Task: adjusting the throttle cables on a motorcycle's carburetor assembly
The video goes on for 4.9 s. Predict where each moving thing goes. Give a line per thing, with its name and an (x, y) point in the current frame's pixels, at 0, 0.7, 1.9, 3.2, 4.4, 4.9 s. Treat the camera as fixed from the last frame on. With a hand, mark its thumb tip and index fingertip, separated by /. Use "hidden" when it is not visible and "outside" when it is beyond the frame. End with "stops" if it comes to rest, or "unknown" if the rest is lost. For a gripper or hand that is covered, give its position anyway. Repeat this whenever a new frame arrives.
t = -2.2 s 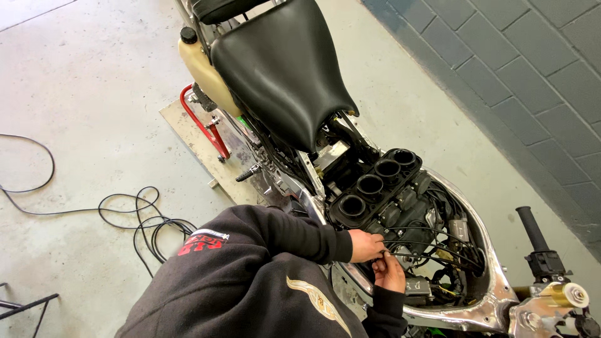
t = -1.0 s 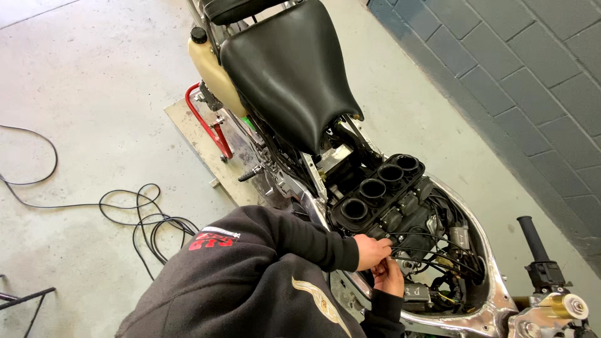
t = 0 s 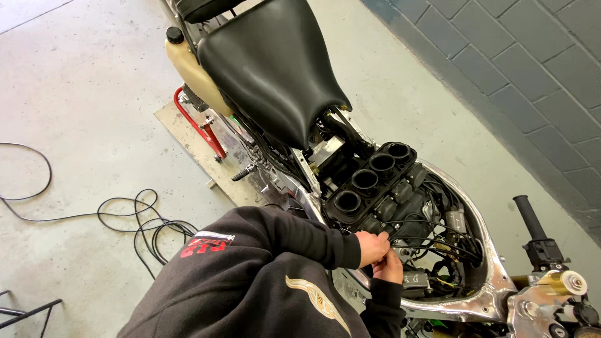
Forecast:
right hand: (384, 247)/(386, 258) (383, 246)/(384, 258) (383, 246)/(384, 258) (384, 246)/(379, 252) stops

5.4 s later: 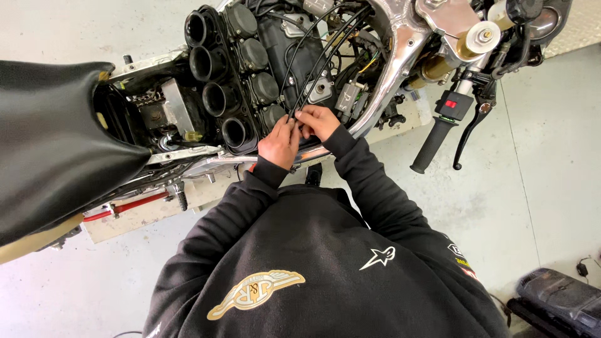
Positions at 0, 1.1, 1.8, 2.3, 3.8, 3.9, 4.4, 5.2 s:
left hand: (295, 125)/(293, 123) (290, 121)/(293, 112) (304, 113)/(297, 97) (304, 113)/(297, 97) (302, 111)/(300, 98) (302, 110)/(299, 99) (296, 113)/(296, 103) (168, 108)/(171, 103)
right hand: (297, 112)/(296, 116) (294, 119)/(294, 124) (296, 119)/(296, 122) (300, 120)/(299, 118) (296, 119)/(296, 126) (296, 118)/(296, 126) (287, 124)/(294, 131) (426, 149)/(447, 157)

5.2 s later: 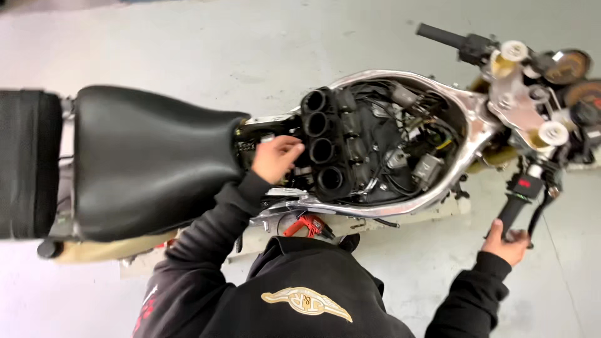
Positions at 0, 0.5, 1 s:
left hand: (302, 148)/(302, 146) (163, 137)/(164, 137) (175, 136)/(172, 142)
right hand: (501, 219)/(523, 230) (497, 205)/(498, 213) (507, 206)/(495, 204)

